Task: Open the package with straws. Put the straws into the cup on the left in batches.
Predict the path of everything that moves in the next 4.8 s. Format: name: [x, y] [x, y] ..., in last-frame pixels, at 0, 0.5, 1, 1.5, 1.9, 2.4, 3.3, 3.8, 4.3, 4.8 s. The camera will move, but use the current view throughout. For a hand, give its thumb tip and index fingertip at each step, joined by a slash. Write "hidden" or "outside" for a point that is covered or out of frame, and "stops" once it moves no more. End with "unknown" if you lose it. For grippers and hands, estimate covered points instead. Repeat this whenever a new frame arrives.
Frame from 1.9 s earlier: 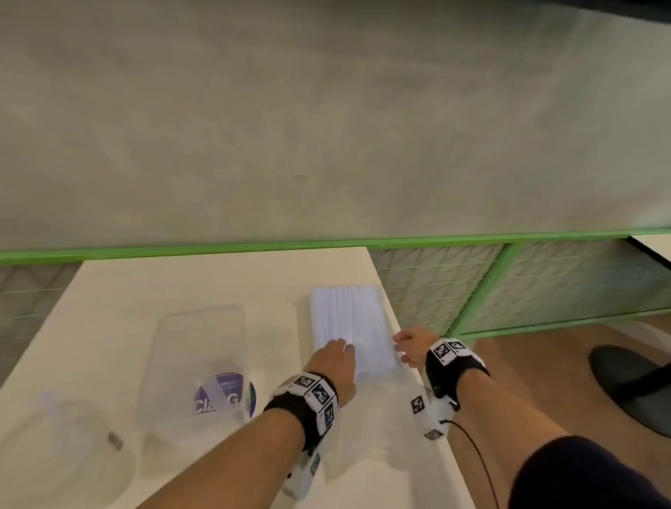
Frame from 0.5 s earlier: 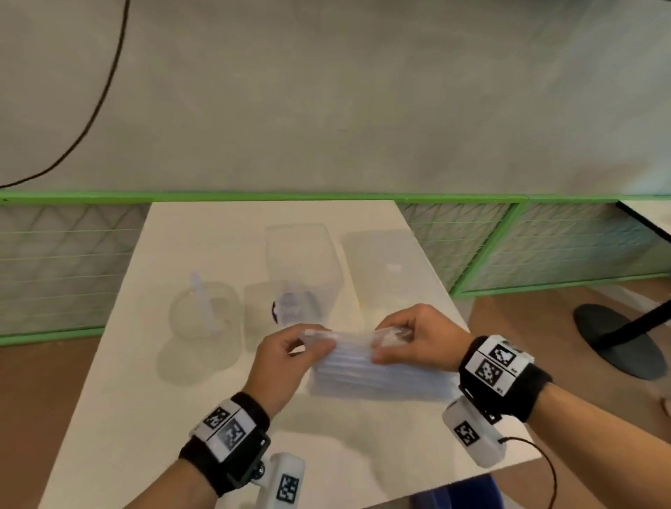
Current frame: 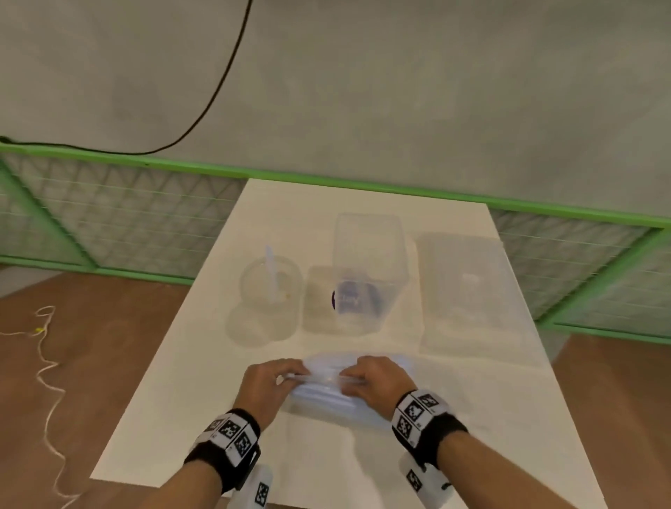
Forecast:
clear plastic package of straws: [341, 388] [339, 384] [345, 374] [324, 373] [325, 365] [333, 369] [340, 384] [343, 380] [342, 385] [349, 369]
left hand: [297, 381]/[312, 380] [287, 376]/[288, 372] [284, 361]/[285, 361] [256, 343]/[259, 345] [259, 338]/[259, 341] [293, 355]/[274, 356] [277, 380]/[295, 325] [280, 372]/[293, 323] [279, 376]/[304, 322] [285, 371]/[302, 313]
right hand: [339, 384]/[340, 372] [342, 376]/[348, 367] [302, 371]/[304, 352] [384, 353]/[385, 354] [446, 354]/[447, 350] [412, 372]/[414, 353] [426, 394]/[403, 335] [411, 390]/[396, 328] [404, 396]/[394, 334] [425, 382]/[413, 331]

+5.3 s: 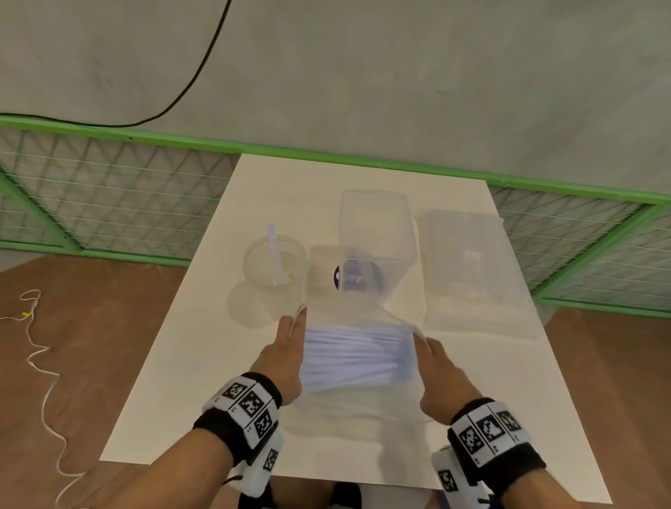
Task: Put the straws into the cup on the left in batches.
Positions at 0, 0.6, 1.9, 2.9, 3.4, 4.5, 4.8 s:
clear plastic package of straws: [356, 358] [357, 354] [354, 355] [343, 358] [339, 362] [338, 367] [335, 368]
bunch of pale blue wrapped straws: hidden hidden hidden [340, 341] [360, 348] [365, 350] [333, 207]
left hand: [284, 372]/[300, 300] [284, 376]/[302, 300] [287, 386]/[296, 309] [284, 381]/[294, 305] [284, 379]/[292, 304] [273, 379]/[287, 307] [268, 379]/[283, 307]
right hand: [431, 390]/[413, 324] [430, 386]/[413, 321] [315, 360]/[312, 343] [325, 326]/[340, 335] [358, 295]/[355, 314] [353, 325]/[361, 329] [321, 177]/[328, 187]

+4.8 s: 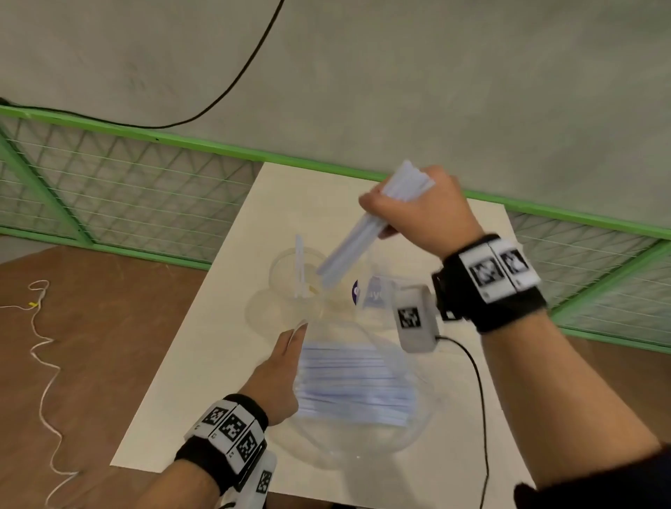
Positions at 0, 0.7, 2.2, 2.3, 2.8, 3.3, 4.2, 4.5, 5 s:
bunch of pale blue wrapped straws: [370, 226] [299, 272] [299, 272] [299, 272] [299, 272] [299, 272] [299, 272] [299, 272] hidden
bunch of pale blue wrapped straws: hidden hidden hidden hidden hidden [348, 410] [389, 278] [323, 214] hidden
left hand: [287, 394]/[306, 321] [287, 396]/[304, 321] [292, 410]/[302, 333] [293, 413]/[303, 334] [292, 418]/[301, 336] [291, 418]/[301, 338] [285, 412]/[299, 335] stops
right hand: [366, 198]/[372, 207] [339, 218]/[331, 202] [341, 455]/[337, 435] [341, 456]/[337, 436] [345, 453]/[342, 447] [330, 410]/[337, 394] [367, 273]/[372, 282] [307, 204]/[316, 210] [311, 217]/[329, 185]

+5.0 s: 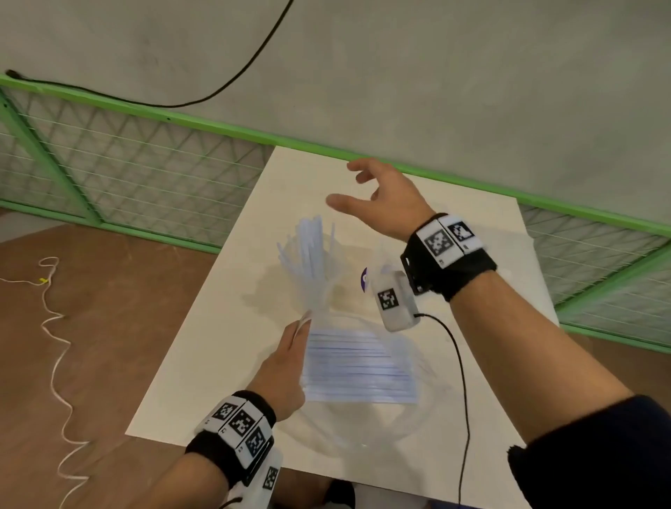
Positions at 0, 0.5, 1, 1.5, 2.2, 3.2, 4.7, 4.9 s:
bunch of pale blue wrapped straws: hidden hidden hidden hidden hidden hidden [347, 206] [323, 253]
right hand: [330, 201]/[348, 169] [349, 408]/[336, 393] [351, 427]/[343, 409] [349, 428]/[343, 418] [338, 399]/[336, 395] [338, 399]/[337, 392] [324, 200]/[335, 199] [306, 234]/[327, 202]

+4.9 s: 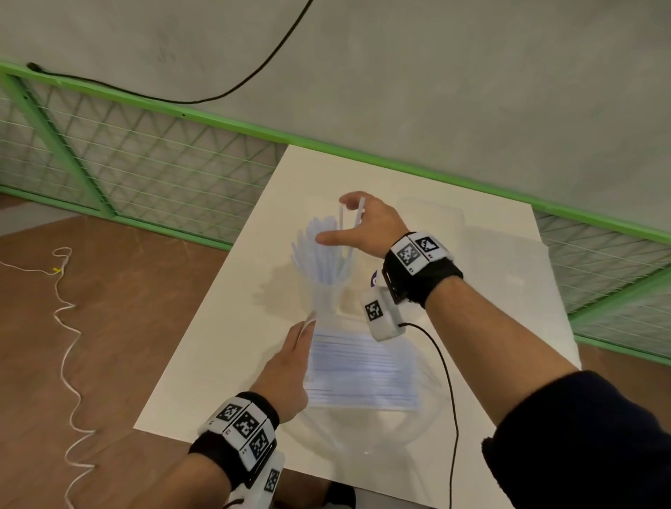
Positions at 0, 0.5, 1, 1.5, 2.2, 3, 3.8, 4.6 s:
bunch of pale blue wrapped straws: hidden hidden hidden hidden hidden [350, 390] [370, 383] [340, 233]
right hand: [318, 236]/[340, 204] [357, 286]/[342, 273] [353, 437]/[342, 408] [349, 426]/[342, 402] [353, 432]/[342, 415] [336, 388]/[338, 372] [354, 383]/[377, 405] [320, 230]/[335, 217]

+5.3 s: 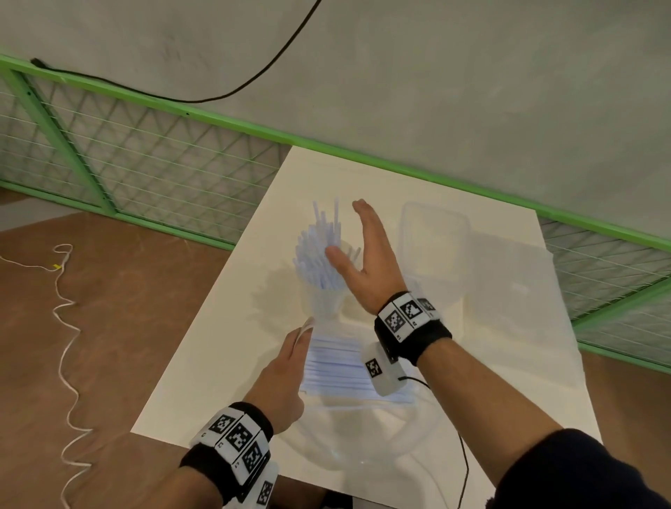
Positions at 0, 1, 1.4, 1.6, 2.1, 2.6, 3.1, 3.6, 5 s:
left hand: [289, 396]/[310, 324] [288, 388]/[309, 319] [287, 389]/[311, 319] [287, 387]/[309, 318] [287, 384]/[311, 315] [285, 388]/[311, 317] [287, 388]/[314, 316] [300, 384]/[316, 312] [301, 392]/[322, 324]
right hand: [330, 244]/[358, 207] [303, 247]/[309, 196] [304, 244]/[298, 205] [298, 247]/[302, 236] [308, 239]/[305, 232] [306, 232]/[312, 226] [310, 227]/[321, 233] [339, 371]/[323, 364] [348, 401]/[342, 387]

